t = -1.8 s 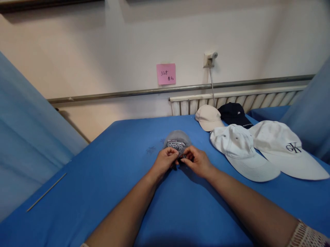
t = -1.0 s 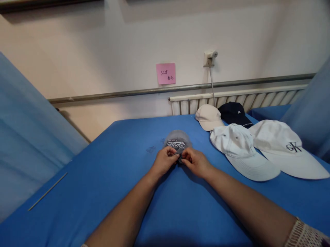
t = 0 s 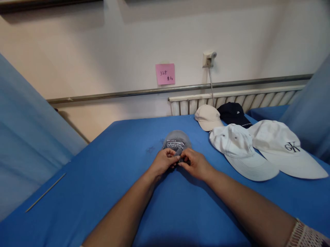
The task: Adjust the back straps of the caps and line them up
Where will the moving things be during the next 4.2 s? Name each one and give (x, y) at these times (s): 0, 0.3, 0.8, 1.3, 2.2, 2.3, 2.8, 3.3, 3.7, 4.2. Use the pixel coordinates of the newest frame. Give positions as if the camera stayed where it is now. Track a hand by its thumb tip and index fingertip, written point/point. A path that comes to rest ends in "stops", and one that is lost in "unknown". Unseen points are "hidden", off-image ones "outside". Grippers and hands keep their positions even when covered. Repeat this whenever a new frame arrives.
left hand: (182, 157)/(175, 156) (181, 154)/(175, 154) (167, 142)/(165, 143) (180, 153)/(178, 154) (181, 155)/(179, 153) (181, 155)/(180, 152) (183, 159)/(182, 153) (182, 160)/(182, 159) (180, 159)/(180, 156) (181, 161)/(184, 151)
right hand: (181, 164)/(181, 161) (181, 161)/(181, 158) (187, 151)/(186, 147) (183, 156)/(181, 151) (181, 160)/(179, 154) (181, 159)/(179, 154) (184, 159)/(180, 152) (186, 155)/(185, 153) (189, 152)/(189, 150) (189, 150)/(191, 149)

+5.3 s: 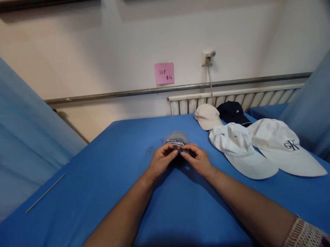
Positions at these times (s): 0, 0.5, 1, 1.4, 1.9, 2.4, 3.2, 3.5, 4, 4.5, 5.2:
left hand: (179, 152)/(179, 150) (178, 149)/(176, 147) (179, 151)/(177, 150) (178, 152)/(175, 152) (178, 155)/(174, 154) (180, 156)/(176, 155) (178, 153)/(174, 153) (177, 152)/(172, 152) (179, 156)/(175, 156) (179, 159)/(175, 159) (179, 157)/(176, 156)
right hand: (182, 154)/(180, 150) (182, 155)/(180, 150) (181, 157)/(180, 152) (181, 157)/(179, 153) (181, 158)/(178, 153) (180, 160)/(178, 154) (181, 161)/(180, 155) (180, 159)/(182, 154) (180, 159)/(179, 153) stops

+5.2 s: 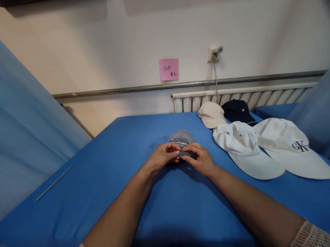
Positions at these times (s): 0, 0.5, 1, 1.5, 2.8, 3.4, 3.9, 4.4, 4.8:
left hand: (182, 153)/(180, 152) (184, 152)/(179, 149) (184, 154)/(183, 153) (184, 152)/(180, 153) (186, 157)/(189, 151) (184, 157)/(187, 154) (184, 156)/(186, 151) (185, 157)/(187, 152) (183, 155)/(184, 151)
right hand: (183, 158)/(181, 152) (183, 158)/(183, 152) (184, 157)/(183, 150) (187, 153)/(186, 153) (188, 152)/(190, 155) (192, 151)/(193, 153) stops

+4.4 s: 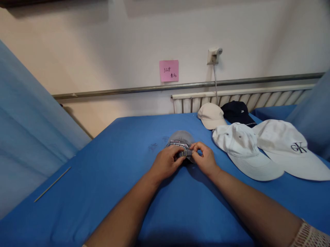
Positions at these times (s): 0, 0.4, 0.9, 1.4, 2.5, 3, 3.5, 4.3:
grey cap with white Always lettering: (181, 145) (182, 146) (182, 145) (182, 146) (179, 160) (181, 156) (181, 159) (181, 165)
left hand: (184, 158)/(187, 153) (183, 156)/(184, 152) (179, 158)/(185, 148) (179, 158)/(185, 149) (171, 147)/(169, 149) (178, 145)/(174, 148) (174, 143)/(172, 141) (172, 152)/(174, 147)
right hand: (194, 153)/(195, 155) (193, 154)/(194, 156) (184, 158)/(183, 154) (183, 161)/(183, 154) (186, 154)/(186, 150) (181, 169)/(179, 165) (187, 156)/(186, 153) (194, 146)/(192, 141)

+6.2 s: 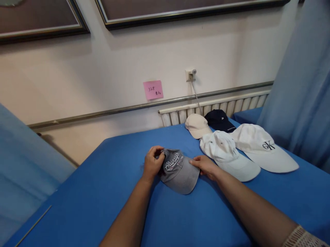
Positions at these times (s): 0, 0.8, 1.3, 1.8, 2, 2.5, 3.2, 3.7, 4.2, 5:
grey cap with white Always lettering: (178, 170) (180, 143) (177, 176) (176, 179) (175, 179) (176, 177) (176, 178) (177, 178) (181, 180) (180, 181)
left hand: (164, 153)/(164, 149) (165, 129)/(165, 126) (166, 150)/(167, 149) (168, 157)/(170, 156) (167, 159)/(169, 158) (164, 156)/(166, 156) (165, 157)/(166, 150) (166, 158)/(167, 158) unknown
right hand: (189, 162)/(192, 164) (190, 154)/(193, 155) (187, 173)/(196, 188) (180, 163)/(179, 163) (181, 164)/(180, 165) (187, 151)/(187, 154) (179, 155)/(179, 158) (181, 154)/(182, 157) (184, 154)/(186, 156) (180, 157)/(182, 159)

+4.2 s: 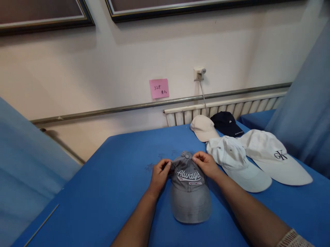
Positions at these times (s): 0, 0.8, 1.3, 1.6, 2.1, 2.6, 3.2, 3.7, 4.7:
grey cap with white Always lettering: (189, 186) (188, 188) (189, 188) (189, 187) (189, 187) (189, 192) (189, 188) (189, 180) (197, 149)
right hand: (193, 159)/(194, 161) (189, 162)/(190, 164) (189, 160)/(191, 163) (190, 159)/(191, 162) (190, 160)/(191, 163) (189, 161)/(190, 163) (190, 160)/(189, 162) (187, 224)/(179, 214) (200, 172)/(194, 165)

